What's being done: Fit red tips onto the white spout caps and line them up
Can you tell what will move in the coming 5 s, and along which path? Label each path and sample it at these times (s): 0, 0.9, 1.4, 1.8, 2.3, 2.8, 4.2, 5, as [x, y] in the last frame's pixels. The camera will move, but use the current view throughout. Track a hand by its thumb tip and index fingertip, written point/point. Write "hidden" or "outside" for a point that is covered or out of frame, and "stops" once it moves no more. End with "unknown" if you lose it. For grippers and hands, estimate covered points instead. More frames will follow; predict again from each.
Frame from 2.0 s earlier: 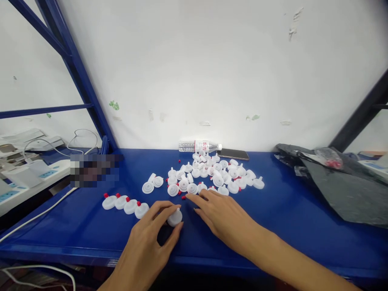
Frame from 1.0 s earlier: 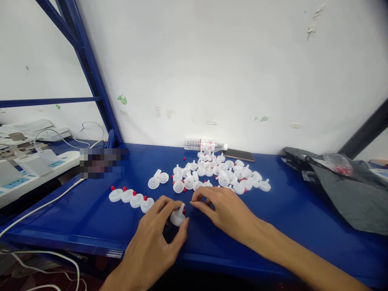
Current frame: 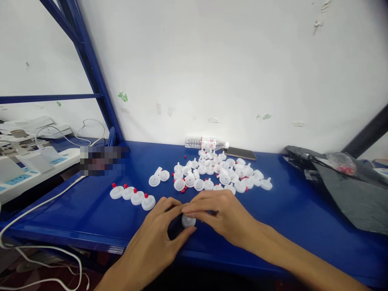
white spout cap: [189, 220] [187, 216] [181, 207] [171, 198] stops
small red tip: [191, 202] [188, 209] [181, 199] [170, 192] stops
white spout cap: [199, 185] [199, 185] [199, 185] [201, 188] [186, 207] [184, 213] [194, 206] [185, 205]
small red tip: hidden hidden hidden hidden hidden hidden [195, 199] [186, 199]
left hand: [192, 224]/[193, 214] [186, 217]/[188, 198] [182, 214]/[185, 203] [183, 213]/[183, 202] [185, 215]/[188, 197] [185, 219]/[190, 203] [173, 213]/[180, 209] [183, 209]/[186, 206]
right hand: [189, 212]/[180, 215] [188, 215]/[180, 206] [202, 191]/[195, 177] [203, 192]/[198, 184] [192, 202]/[191, 192] [218, 195]/[214, 196] [194, 201]/[189, 188] [206, 202]/[209, 206]

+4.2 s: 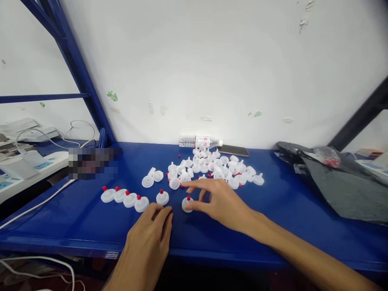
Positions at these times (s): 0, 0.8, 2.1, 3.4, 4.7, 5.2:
white spout cap: [188, 205] [179, 206] stops
small red tip: [189, 198] [179, 199] stops
white spout cap: hidden [199, 206] [198, 226] [199, 209] stops
small red tip: hidden [175, 208] [200, 216] [200, 203] stops
white spout cap: hidden hidden hidden [201, 237] [195, 230] [194, 237]
small red tip: hidden hidden hidden hidden [201, 223] [176, 217]
left hand: [167, 213]/[174, 209] [177, 209]/[180, 206] [192, 225]/[207, 221] [201, 242]/[204, 223] [198, 238]/[203, 221] [198, 246]/[203, 227]
right hand: [187, 200]/[183, 187] [200, 200]/[203, 204] [194, 240]/[200, 227] [201, 231]/[201, 232] [198, 222]/[191, 222] [193, 230]/[185, 227]

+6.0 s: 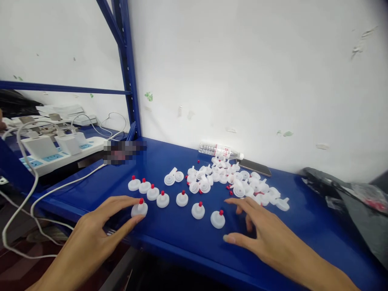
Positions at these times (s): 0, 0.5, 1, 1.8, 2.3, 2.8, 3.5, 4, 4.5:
white spout cap: [198, 211] [185, 202] hidden hidden hidden hidden hidden hidden hidden
small red tip: [200, 205] [187, 195] hidden hidden hidden hidden hidden hidden hidden
white spout cap: [218, 219] [194, 211] hidden hidden hidden hidden hidden hidden hidden
white spout cap: [139, 210] [135, 202] [129, 203] [142, 195] [146, 187] [133, 190] [134, 191] [137, 186] [139, 186]
small red tip: [141, 201] [134, 194] [128, 195] [141, 189] [138, 184] [136, 179] stops
white spout cap: [170, 179] [170, 179] [170, 180] [171, 181] [181, 193] [192, 202] [193, 201] [196, 200] [206, 206]
white spout cap: [179, 176] [179, 176] [179, 176] hidden hidden hidden hidden [201, 194] [205, 194]
left hand: [141, 215]/[141, 202] [141, 204]/[121, 170] [148, 207]/[132, 167] [158, 196]/[146, 158] [149, 171]/[142, 146] [133, 181]/[133, 181] [136, 184]/[136, 183] [138, 180]/[136, 171] [168, 190]/[177, 184]
right hand: [226, 231]/[225, 202] [177, 219]/[181, 194] [145, 203]/[155, 188] [170, 186]/[167, 179] [188, 197]/[181, 195] [196, 207]/[186, 201] [195, 207]/[187, 197] [197, 201]/[192, 197] [208, 208]/[203, 209]

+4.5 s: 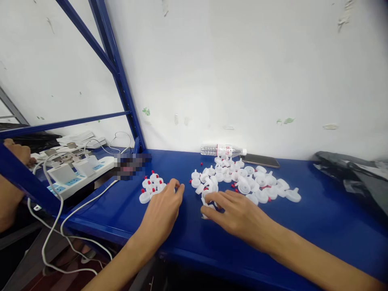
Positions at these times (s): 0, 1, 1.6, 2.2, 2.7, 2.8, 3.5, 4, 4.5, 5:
white spout cap: [208, 208] [229, 239] [176, 209] [175, 206] [174, 203] [174, 203] [174, 203] hidden hidden hidden
small red tip: [178, 187] [232, 230] [175, 201] [174, 199] [173, 197] [173, 197] [173, 197] hidden hidden hidden
white spout cap: [207, 196] [222, 199] [220, 200] [235, 223] [230, 237] [228, 240] [216, 231] [173, 200] hidden hidden
small red tip: hidden hidden hidden [223, 213] [204, 214] [217, 229] [212, 223] hidden hidden hidden
white spout cap: hidden [208, 194] [208, 194] [208, 194] [208, 194] [208, 194] [208, 194] [208, 194] [212, 209] [208, 216]
left hand: [174, 197]/[182, 189] [231, 230]/[239, 233] [178, 201]/[180, 200] [193, 211]/[196, 199] [208, 217]/[207, 214] [217, 228]/[218, 228] [211, 222]/[214, 225] [173, 196]/[176, 190] [192, 212]/[194, 198] [206, 222]/[210, 213]
right hand: [210, 209]/[206, 211] [233, 244]/[247, 252] [222, 208]/[217, 192] [238, 233]/[231, 220] [233, 245]/[225, 230] [232, 250]/[223, 231] [227, 263]/[219, 225] [218, 209]/[214, 193] [221, 210]/[217, 209] [236, 205]/[232, 201]

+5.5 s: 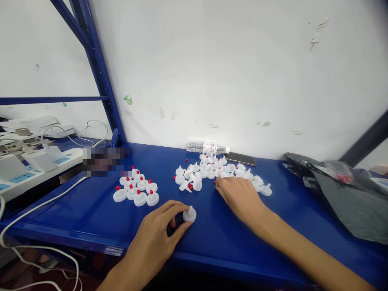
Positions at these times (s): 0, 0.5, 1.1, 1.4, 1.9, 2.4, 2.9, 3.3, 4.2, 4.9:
white spout cap: [190, 214] [190, 214] [191, 215] [190, 216] [172, 198] [153, 195] stops
small red tip: [216, 185] [219, 189] [195, 193] [189, 207] [173, 191] [152, 188] stops
white spout cap: hidden hidden hidden hidden hidden hidden [194, 191] [179, 217] stops
left hand: [188, 220]/[193, 212] [188, 221]/[193, 212] [187, 219]/[188, 197] [187, 220]/[188, 194] [184, 241]/[185, 251] [185, 238]/[185, 249] [177, 219]/[183, 211] [186, 221]/[184, 197] [183, 216]/[188, 209] [185, 219]/[186, 207]
right hand: [220, 186]/[223, 189] [223, 188]/[223, 192] [203, 193]/[195, 193] [192, 207]/[186, 211] [173, 193]/[171, 194] [170, 179]/[174, 176] [189, 187]/[190, 186] [186, 204]/[183, 207] [196, 189]/[193, 191] [200, 187]/[196, 184]

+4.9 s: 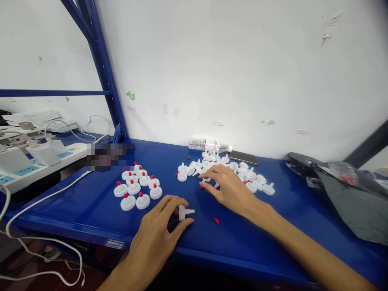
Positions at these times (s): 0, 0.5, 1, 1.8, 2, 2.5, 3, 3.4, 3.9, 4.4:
white spout cap: [184, 213] [180, 209] [181, 212] [163, 206] [165, 204] [165, 204] [165, 204] [165, 204] [165, 204] hidden
small red tip: [201, 188] [198, 190] [188, 204] [168, 199] [163, 198] [165, 197] [165, 197] [165, 197] [165, 197] hidden
white spout cap: hidden hidden hidden [218, 180] [218, 180] [219, 178] [206, 206] [206, 211] [195, 223] [171, 201]
small red tip: [187, 209] [187, 209] [187, 209] [187, 209] [187, 209] [189, 211] [191, 213] [197, 213] hidden hidden
small red tip: [217, 221] [222, 207] stops
left hand: [187, 215]/[189, 204] [187, 211]/[188, 202] [190, 216]/[189, 201] [169, 206]/[169, 195] [167, 206]/[167, 189] [178, 215]/[187, 203] [188, 215]/[192, 213] [189, 219]/[198, 215] [192, 217]/[199, 218] [170, 198]/[173, 194]
right hand: [203, 184]/[198, 181] [199, 189]/[197, 193] [187, 203]/[188, 205] [215, 171]/[214, 174] [217, 172]/[216, 174] [219, 179]/[223, 182] [208, 219]/[201, 196] [207, 226]/[197, 203] [200, 213]/[191, 194] [213, 180]/[207, 178]

